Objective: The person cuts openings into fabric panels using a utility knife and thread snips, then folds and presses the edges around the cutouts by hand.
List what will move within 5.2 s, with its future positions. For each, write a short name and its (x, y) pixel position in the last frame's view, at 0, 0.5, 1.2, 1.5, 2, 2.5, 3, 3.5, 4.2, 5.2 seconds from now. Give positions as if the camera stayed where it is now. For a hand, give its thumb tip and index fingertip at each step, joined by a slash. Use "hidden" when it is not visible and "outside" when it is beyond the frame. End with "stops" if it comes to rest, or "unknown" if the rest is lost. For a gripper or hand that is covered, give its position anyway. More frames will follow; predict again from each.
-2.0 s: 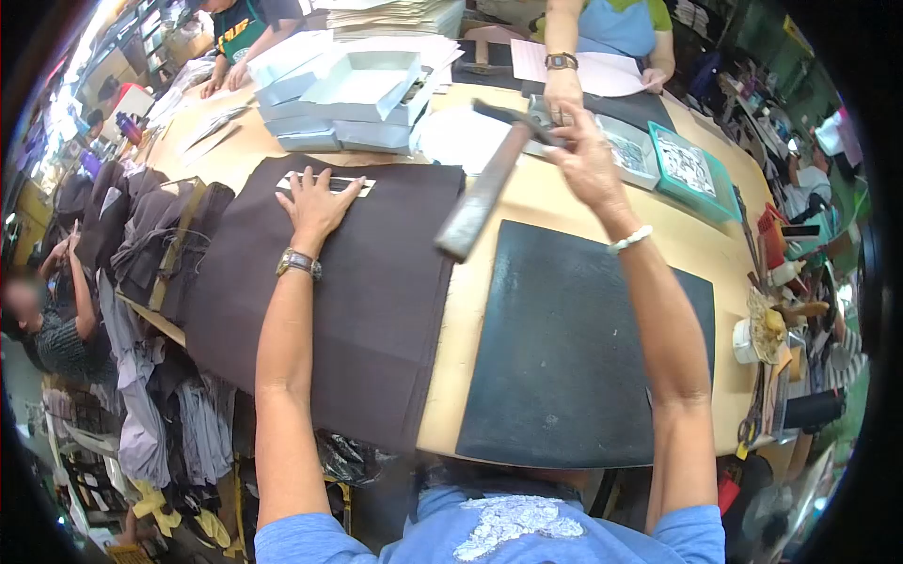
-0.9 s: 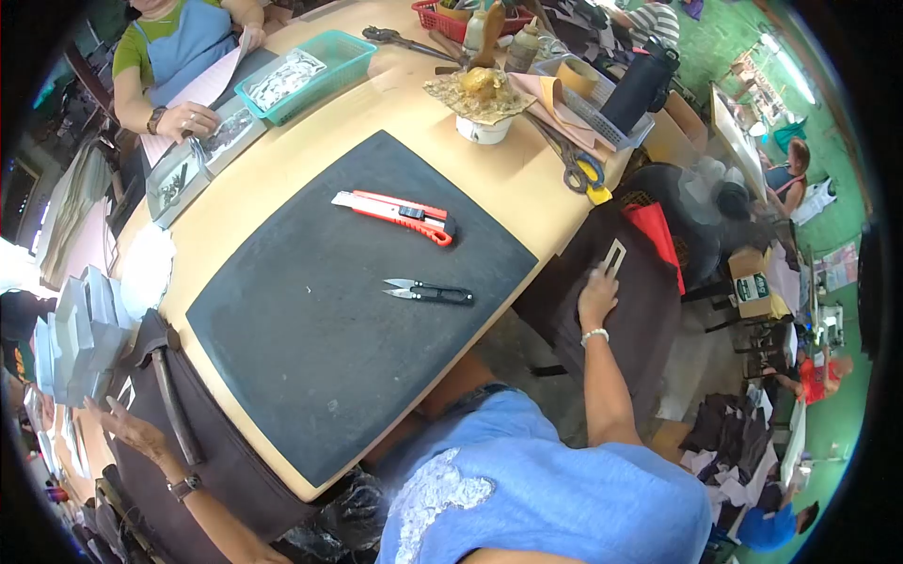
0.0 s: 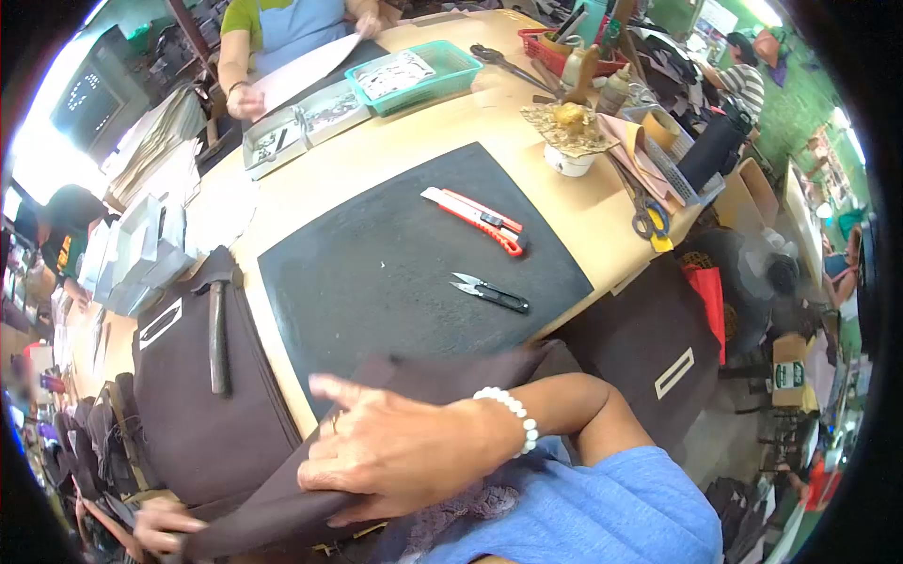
red utility knife: (477, 220) (477, 220) (477, 220) (477, 220) (465, 217) (355, 282) (354, 278) (336, 260) (398, 290) (466, 217)
black thread snips: (491, 293) (491, 293) (509, 266) (449, 303) (423, 331) (423, 331) (423, 331) (423, 331) (423, 331) (461, 296)
dark brown fabric panel: (367, 444) (309, 392) (339, 353) (351, 365) (351, 365) (351, 365) (351, 365) (351, 365) (351, 365) (371, 351)
left hand: (149, 465)/(136, 448) (205, 271)/(208, 256) (477, 382)/(449, 330) (501, 380)/(462, 327) (362, 297)/(303, 255) (360, 299)/(291, 261) (360, 298)/(292, 261) (362, 299)/(296, 263) (364, 297)/(294, 262) (245, 300)/(255, 309)
right hand: (349, 520)/(314, 478) (376, 335)/(373, 298) (526, 279)/(533, 275) (484, 312)/(485, 296) (468, 231)/(476, 209) (379, 296)/(340, 266) (376, 289)/(338, 262) (344, 258)/(327, 249) (422, 288)/(389, 283) (482, 310)/(477, 274)

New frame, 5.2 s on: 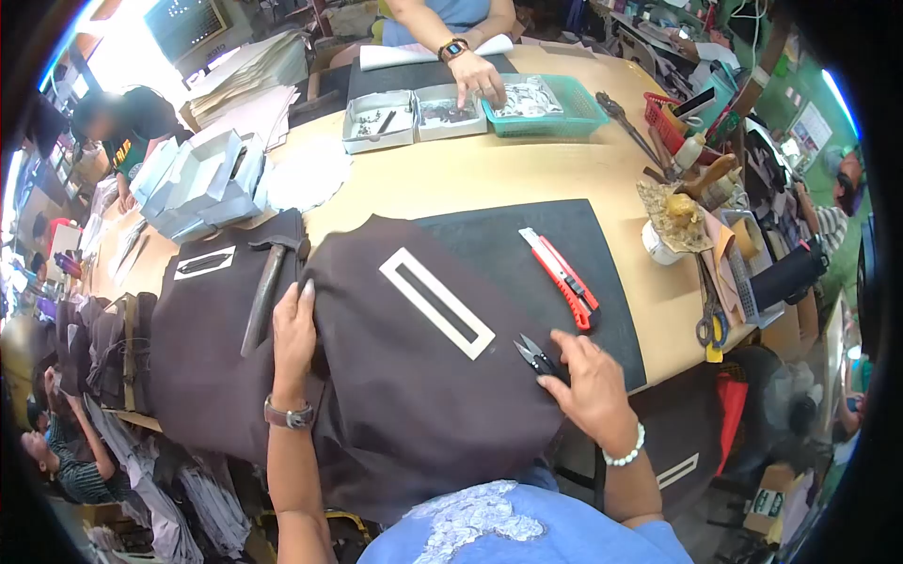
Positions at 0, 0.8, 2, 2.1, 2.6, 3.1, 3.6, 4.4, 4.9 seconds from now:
black thread snips: (542, 362) (471, 370) (461, 392) (461, 392) (454, 394) (445, 384) (450, 394) (472, 394) (491, 414)
dark brown fabric panel: (416, 367) (423, 397) (433, 385) (438, 390) (445, 392) (439, 374) (440, 373) (447, 370) (459, 369)
left hand: (311, 282)/(318, 293) (407, 320)/(389, 319) (418, 362)/(406, 331) (425, 365)/(414, 334) (430, 373)/(412, 339) (424, 366)/(424, 350) (420, 365)/(418, 356) (433, 361)/(433, 349) (461, 385)/(462, 383)
right hand: (549, 375)/(558, 340) (485, 367)/(463, 357) (480, 371)/(489, 367) (481, 371)/(487, 368) (473, 373)/(481, 367) (463, 377)/(477, 369) (472, 394)/(473, 386) (497, 384)/(495, 373) (502, 397)/(477, 383)

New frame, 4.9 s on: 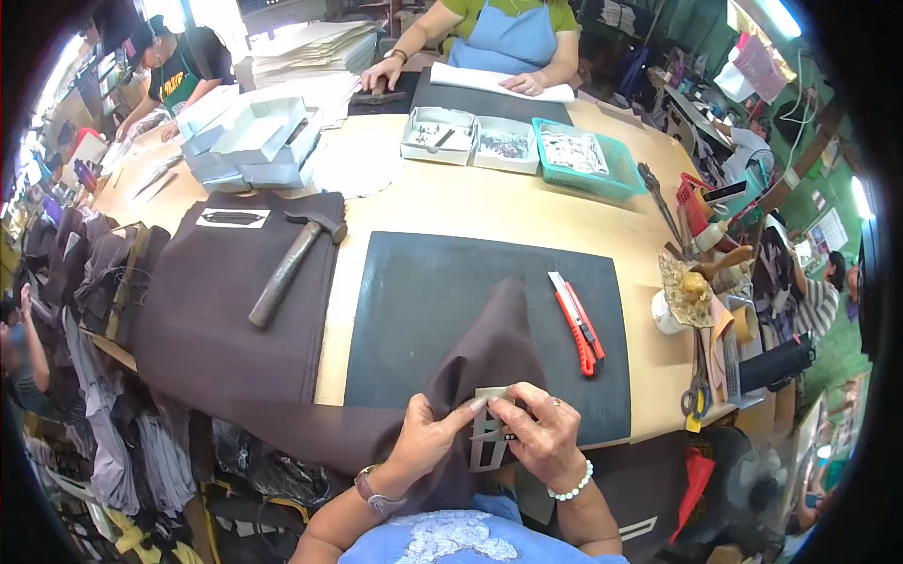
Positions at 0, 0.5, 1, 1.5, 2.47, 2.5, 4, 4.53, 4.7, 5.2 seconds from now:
black thread snips: (508, 429) (549, 412) (522, 391) (494, 426) (546, 366) (549, 368) (497, 394) (494, 407) (494, 410) (529, 423)
dark brown fabric panel: (459, 388) (448, 410) (445, 400) (386, 369) (241, 317) (261, 319) (390, 374) (397, 381) stops
left hand: (476, 400)/(475, 398) (473, 382)/(459, 375) (475, 388)/(481, 370) (367, 347)/(309, 287) (259, 320)/(255, 313) (303, 333)/(296, 324) (467, 368)/(475, 364) (467, 377)/(475, 381) (468, 378)/(478, 386) (465, 368)/(473, 364)
right hand: (510, 418)/(496, 399) (522, 403)/(527, 373) (492, 385)/(500, 375) (482, 427)/(482, 412) (557, 375)/(543, 359) (561, 375)/(546, 359) (499, 394)/(508, 389) (504, 408)/(502, 405) (506, 405)/(506, 402) (534, 414)/(545, 397)

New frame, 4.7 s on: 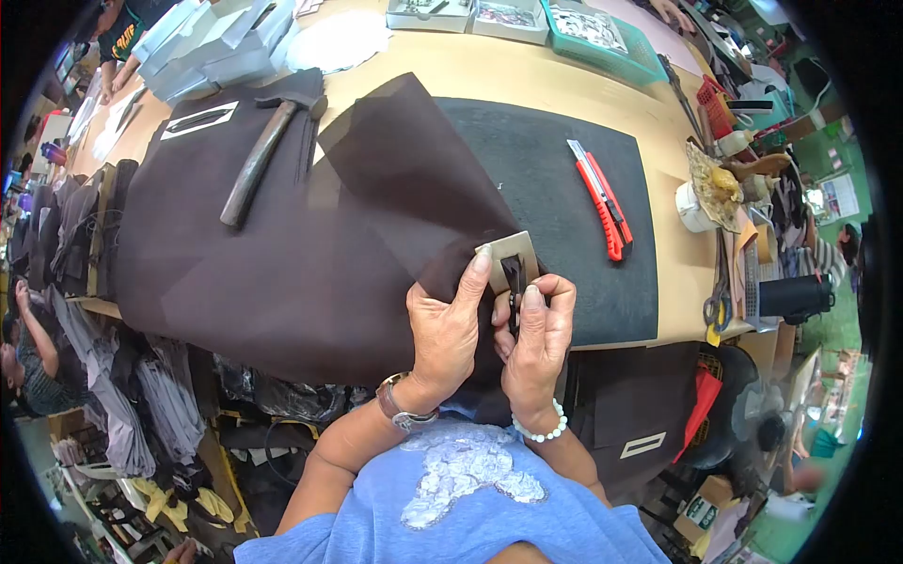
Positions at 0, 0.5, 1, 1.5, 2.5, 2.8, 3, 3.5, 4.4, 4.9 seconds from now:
black thread snips: (514, 296) (555, 314) hidden hidden (595, 290) stops
dark brown fabric panel: (388, 261) (392, 254) (385, 266) (379, 267) (381, 276) (397, 297) (395, 290) (392, 291) (378, 289) (374, 290)
left hand: (483, 251)/(496, 262) (478, 240)/(487, 236) (474, 239)/(484, 233) (474, 243)/(486, 236) (461, 276)/(496, 232) (467, 277)/(475, 274) (466, 274)/(471, 265) (460, 264)/(468, 258) (442, 240)/(444, 209) (431, 237)/(438, 198)
right hand: (531, 288)/(531, 285) (565, 301)/(576, 280) (516, 272)/(511, 249) (487, 230)/(491, 225) (505, 311)/(526, 274) (505, 310)/(525, 275) (501, 321)/(507, 291) (517, 309)/(536, 276) (467, 230)/(492, 176) (455, 230)/(477, 171)

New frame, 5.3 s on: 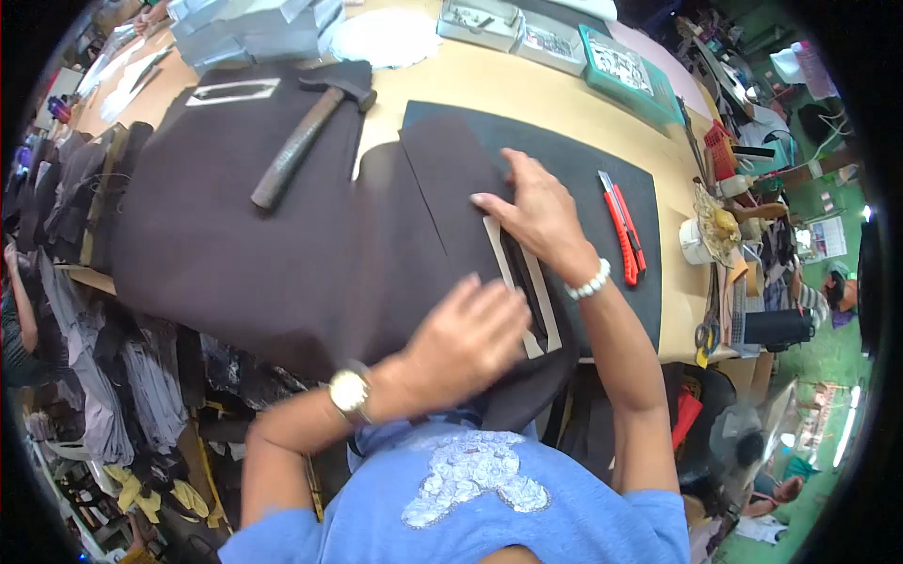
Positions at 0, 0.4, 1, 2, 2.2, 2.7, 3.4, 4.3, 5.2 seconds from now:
dark brown fabric panel: (416, 275) (383, 181) (469, 173) (456, 214) (461, 214) (456, 216) (438, 220) (422, 208) (200, 466)
left hand: (510, 354)/(523, 312) (499, 235)/(440, 160) (379, 231)/(411, 194) (521, 278)/(512, 271) (523, 285)/(515, 276) (499, 290)/(507, 283) (454, 297)/(448, 286) (407, 277)/(391, 241) unknown
right hand: (482, 199)/(504, 156) outside (669, 231)/(708, 213) (545, 296)/(553, 269) (549, 299)/(555, 269) (555, 312)/(556, 293) (488, 284)/(506, 222) (466, 256)/(486, 189) outside

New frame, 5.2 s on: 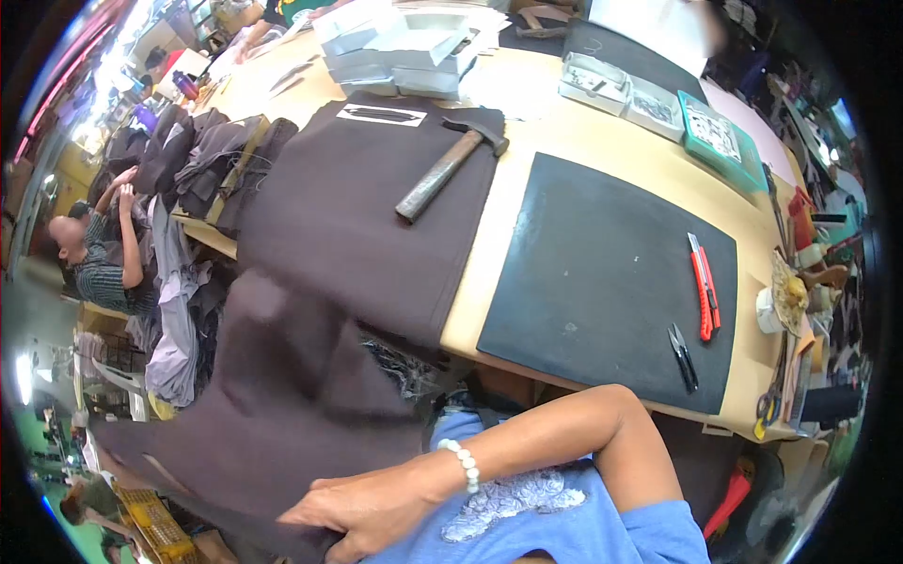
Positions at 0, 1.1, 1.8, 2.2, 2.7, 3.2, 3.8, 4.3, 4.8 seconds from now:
hammer: (443, 166) hidden (496, 138) (514, 150) (448, 183) stops
dark brown fabric panel: (268, 423) (383, 203) stops
dark brown fabric panel: (691, 465) (691, 465) (691, 465) (691, 465) (691, 465) (691, 465) (679, 487) (567, 250) (600, 327)
left hand: (119, 426)/(118, 420) (321, 87)/(309, 79) (412, 116)/(379, 106) (413, 117)/(381, 110) (410, 119)/(381, 111) (346, 98)/(348, 79) (486, 144)/(478, 112) (564, 250)/(590, 249) (607, 340)/(632, 292)
right hand: (336, 562)/(297, 531) (477, 117)/(490, 103) (495, 147)/(499, 113) (558, 117)/(561, 76) (488, 167)/(497, 121) (729, 448)/(743, 458) (705, 501)/(701, 510) (589, 418)/(599, 407) (705, 306)/(669, 271)

